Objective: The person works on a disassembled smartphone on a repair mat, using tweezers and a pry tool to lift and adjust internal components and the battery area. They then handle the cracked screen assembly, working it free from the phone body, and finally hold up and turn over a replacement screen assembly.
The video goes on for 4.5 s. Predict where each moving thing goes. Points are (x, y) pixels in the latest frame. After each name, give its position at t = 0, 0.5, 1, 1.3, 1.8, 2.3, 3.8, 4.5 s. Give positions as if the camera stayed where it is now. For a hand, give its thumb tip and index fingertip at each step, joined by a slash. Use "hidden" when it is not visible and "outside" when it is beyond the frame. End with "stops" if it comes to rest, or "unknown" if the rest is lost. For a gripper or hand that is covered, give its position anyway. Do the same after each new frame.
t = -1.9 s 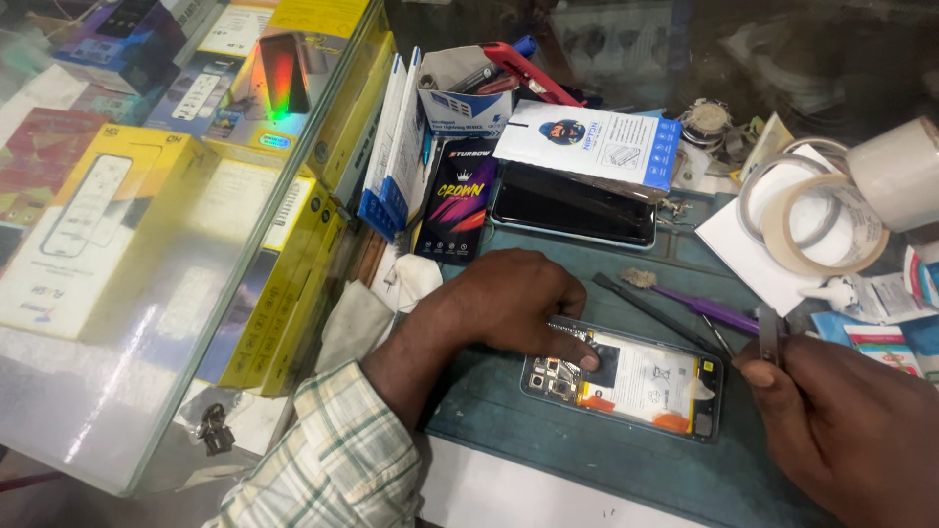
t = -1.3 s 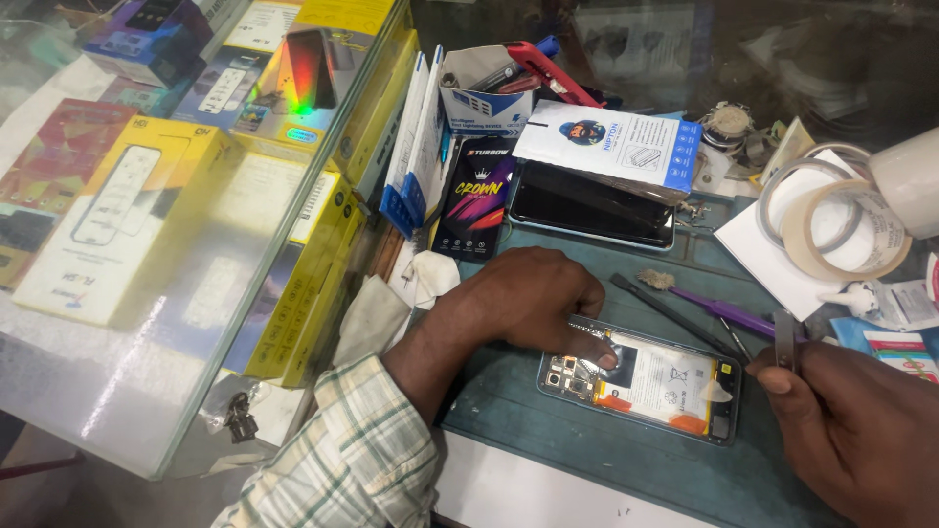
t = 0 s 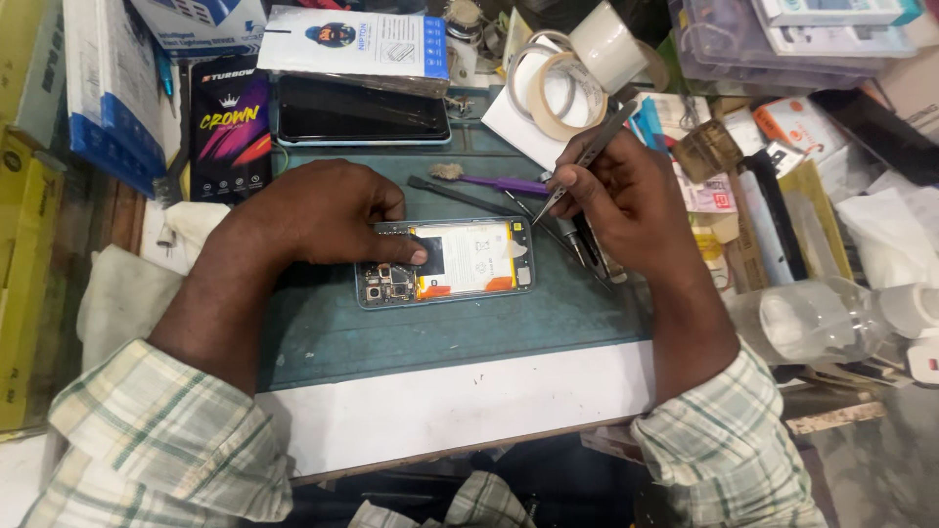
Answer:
opened blue smartphone with cracked screen: (445, 263) (445, 260) (446, 259) (445, 258) (446, 262) (448, 264) (423, 275) (427, 275)
metal tweezers: (587, 158) (578, 162) (539, 189) (536, 207) (533, 220) (545, 229) (578, 176) (548, 184)
left hand: (417, 266)/(364, 241) (419, 265)/(369, 242) (417, 263)/(369, 240) (417, 263)/(367, 241) (424, 272)/(383, 252) (422, 273)/(392, 254) (406, 280)/(380, 259) (409, 284)/(379, 259)
right hand: (565, 169)/(567, 160) (558, 177)/(564, 163) (543, 197)/(534, 205) (525, 236)/(531, 199) (520, 243)/(522, 214) (528, 255)/(522, 219) (552, 189)/(547, 172) (529, 212)/(539, 213)

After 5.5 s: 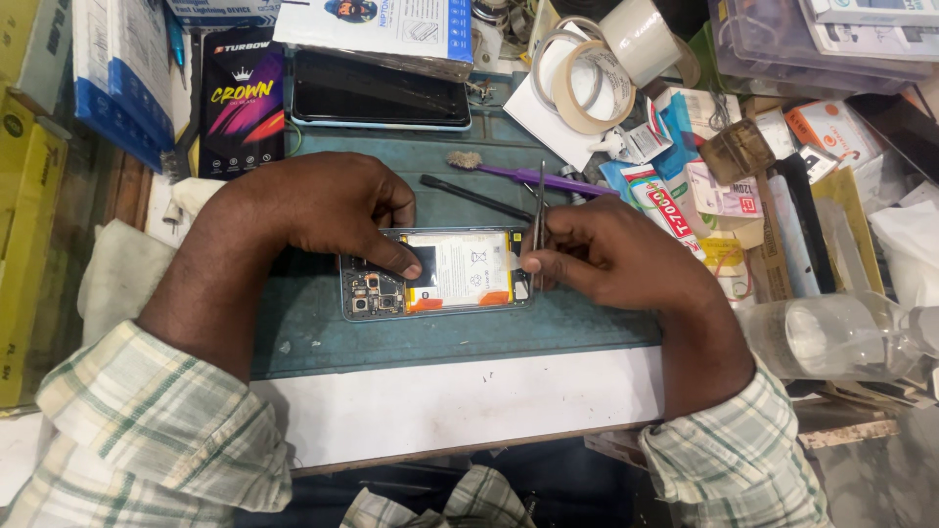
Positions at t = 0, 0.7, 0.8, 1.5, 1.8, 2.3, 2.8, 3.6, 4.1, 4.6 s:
opened blue smartphone with cracked screen: (436, 273) (471, 260) (467, 262) (457, 289) (455, 288) (456, 295) (457, 275) (454, 253) stops
metal tweezers: (538, 223) (654, 136) (651, 137) (594, 164) (579, 165) (552, 184) (549, 183) (550, 188) (565, 181) (564, 177)
left hand: (417, 282)/(389, 251) (440, 262)/(431, 235) (434, 266)/(430, 240) (419, 320)/(427, 244) (416, 327)/(444, 239) (395, 330)/(452, 234) (401, 318)/(441, 227) (408, 311)/(442, 204) (396, 305)/(434, 194) (405, 311)/(442, 198)
right hand: (529, 263)/(537, 264) (622, 156)/(608, 165) (614, 160)/(602, 168) (560, 185)/(576, 196) (546, 200)/(565, 208) (531, 224)/(557, 220) (530, 223)/(560, 221) (527, 226)/(558, 218) (534, 215)/(551, 209) (535, 214)/(567, 219)

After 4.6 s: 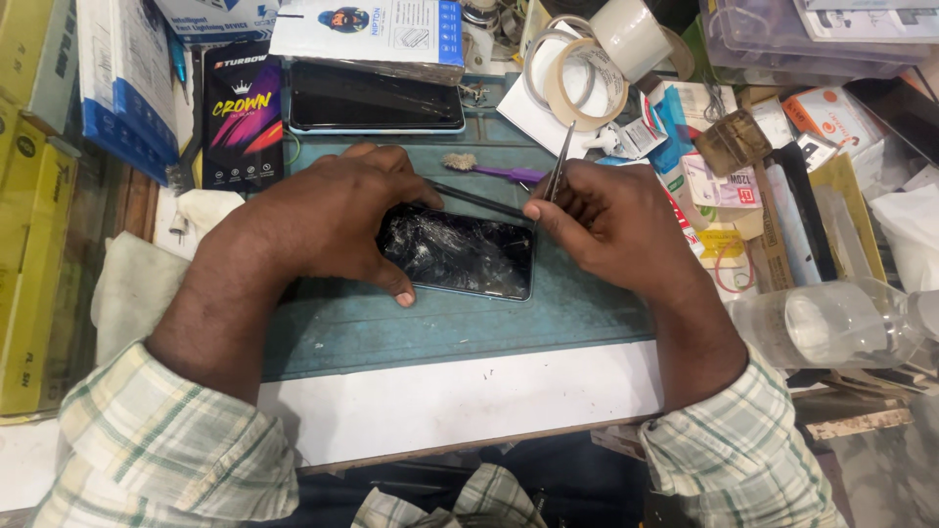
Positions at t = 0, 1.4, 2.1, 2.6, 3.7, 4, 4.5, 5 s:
metal tweezers: (558, 173) (544, 176) (540, 176) (538, 176) (524, 219) (525, 221) (550, 191) (542, 203)
left hand: (405, 310)/(439, 198) (377, 294)/(388, 195) (385, 294)/(385, 198) (385, 295)/(384, 197) (382, 285)/(402, 191) stops
right hand: (530, 210)/(562, 214) (524, 217)/(567, 218) (522, 218)/(569, 220) (522, 220)/(564, 220) (510, 317)/(501, 210) (511, 311)/(504, 212) (519, 236)/(532, 185) (525, 225)/(530, 194)

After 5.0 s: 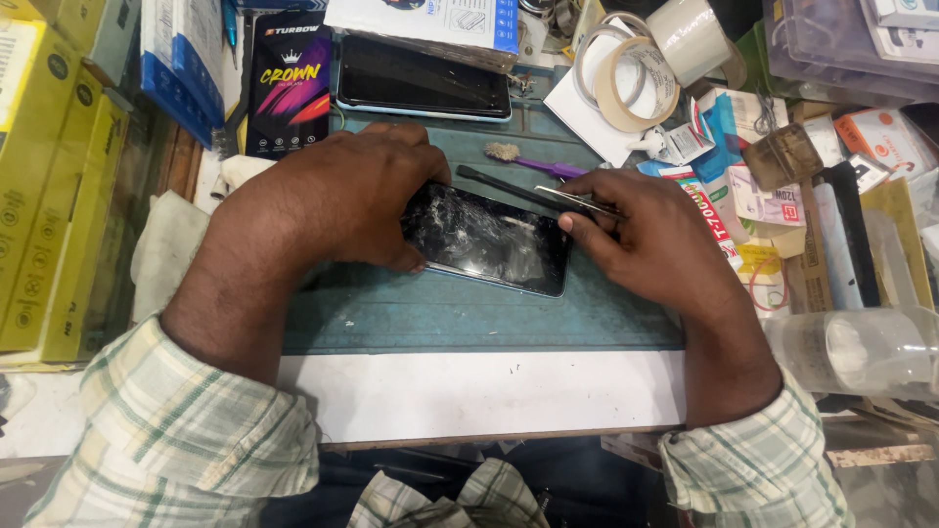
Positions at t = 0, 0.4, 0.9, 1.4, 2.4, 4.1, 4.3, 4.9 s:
opened blue smartphone with cracked screen: (480, 239) (479, 238) (479, 241) (479, 241) (501, 218) (491, 256) stops
metal tweezers: (582, 204) (577, 204) (582, 211) (578, 228) (594, 229) (570, 251) (578, 237) (611, 173)
left hand: (407, 274)/(442, 182) (401, 269)/(446, 176) (403, 274)/(444, 186) (414, 271)/(440, 189) (444, 234)/(442, 208) unknown
right hand: (563, 224)/(571, 193) (560, 225)/(568, 193) (559, 252)/(564, 201) (557, 268)/(559, 214) (557, 254)/(597, 230) (552, 282)/(586, 253) (552, 271)/(582, 245) (591, 180)/(587, 165)

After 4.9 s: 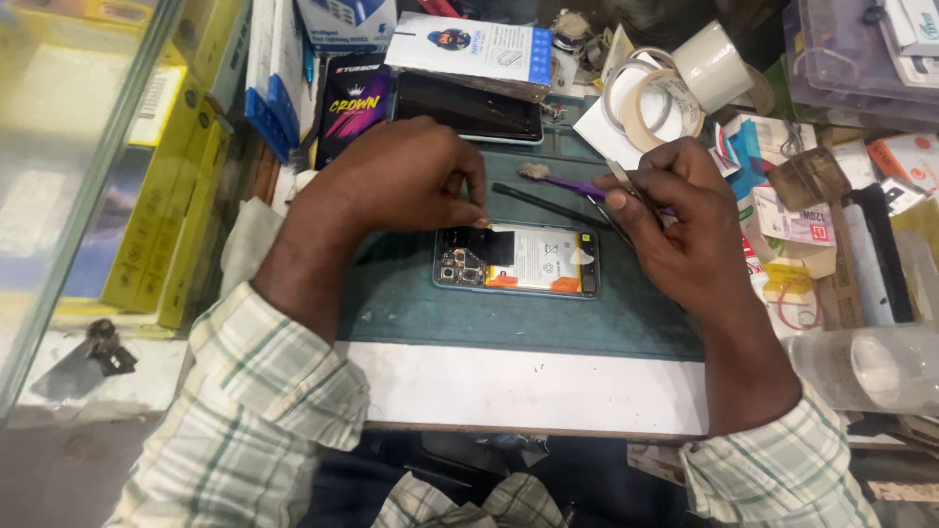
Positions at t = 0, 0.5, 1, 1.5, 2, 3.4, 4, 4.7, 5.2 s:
metal tweezers: (631, 188) (622, 216) (614, 223) (615, 223) (634, 218) stops
left hand: (468, 226)/(466, 206) (476, 235)/(455, 215) (485, 242)/(459, 219) stops
right hand: (612, 193)/(609, 181) (588, 223)/(593, 208) (586, 227)/(585, 212) (586, 227)/(586, 215) (599, 221)/(603, 212) stops

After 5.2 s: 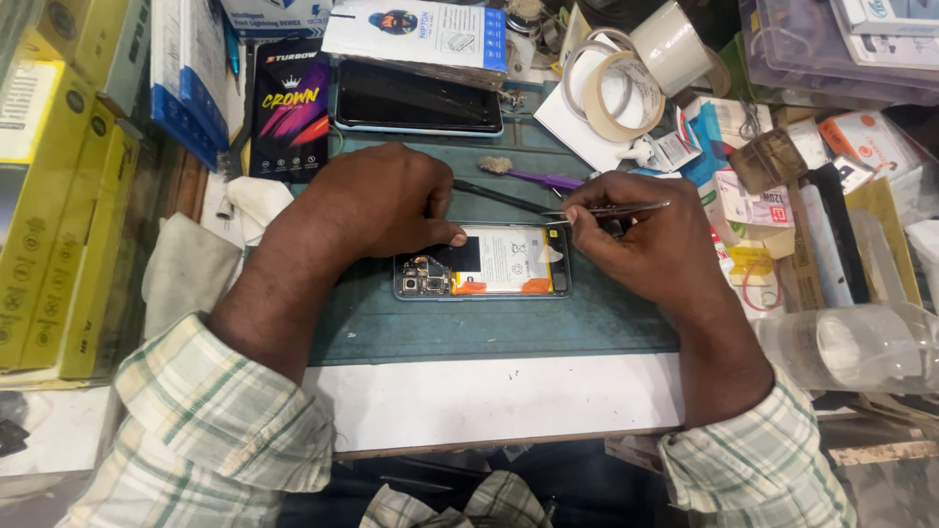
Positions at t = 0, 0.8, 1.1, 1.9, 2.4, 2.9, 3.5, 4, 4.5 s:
metal tweezers: (610, 211) (613, 184) (616, 181) (526, 88) (505, 89) (493, 98) (525, 110) (517, 120) (514, 122)
left hand: (457, 246)/(419, 226) (429, 182)/(397, 163) (391, 130)/(357, 123) (382, 117)/(323, 96) (389, 123)/(325, 89) (401, 121)/(346, 72) (380, 124)/(313, 84) (365, 104)/(345, 83) (358, 92)/(334, 69)
right hand: (573, 216)/(571, 209) (610, 170)/(603, 200) (596, 176)/(587, 190) (497, 91)/(517, 21) (480, 81)/(487, 24) (488, 81)/(482, 61) (484, 120)/(512, 107) (477, 132)/(499, 114) (476, 125)/(497, 105)

